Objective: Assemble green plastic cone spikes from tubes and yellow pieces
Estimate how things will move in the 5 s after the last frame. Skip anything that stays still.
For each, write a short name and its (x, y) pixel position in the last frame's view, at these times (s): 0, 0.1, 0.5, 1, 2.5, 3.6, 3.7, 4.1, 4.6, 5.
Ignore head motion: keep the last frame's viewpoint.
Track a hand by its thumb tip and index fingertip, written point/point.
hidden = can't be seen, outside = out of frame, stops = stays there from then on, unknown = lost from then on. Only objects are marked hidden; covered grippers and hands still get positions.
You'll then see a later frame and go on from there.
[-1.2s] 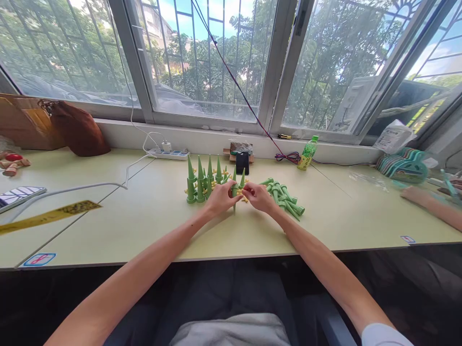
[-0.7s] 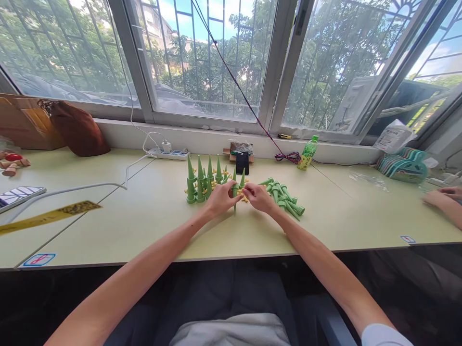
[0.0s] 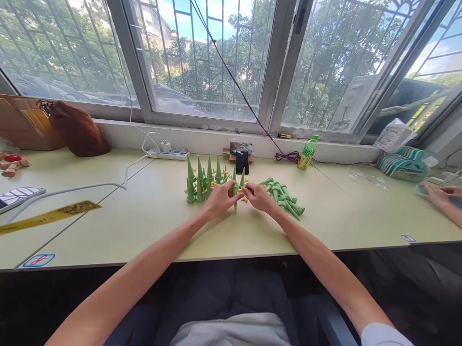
green plastic cone spike: (235, 195) (237, 195) (238, 193) (236, 189) (224, 184) stops
left hand: (244, 195)/(239, 186) (244, 193)/(239, 185) (237, 187)/(240, 182) (242, 190)/(241, 191) (232, 181)/(224, 192) (245, 196)/(240, 203) (246, 200)/(242, 206) stops
right hand: (244, 189)/(248, 195) (244, 187)/(249, 194) (246, 184)/(250, 193) (246, 183)/(251, 194) (247, 188)/(248, 193) (261, 181)/(257, 181) (264, 181)/(261, 178) (263, 188)/(259, 183) (263, 189)/(259, 188) (261, 189)/(257, 189)

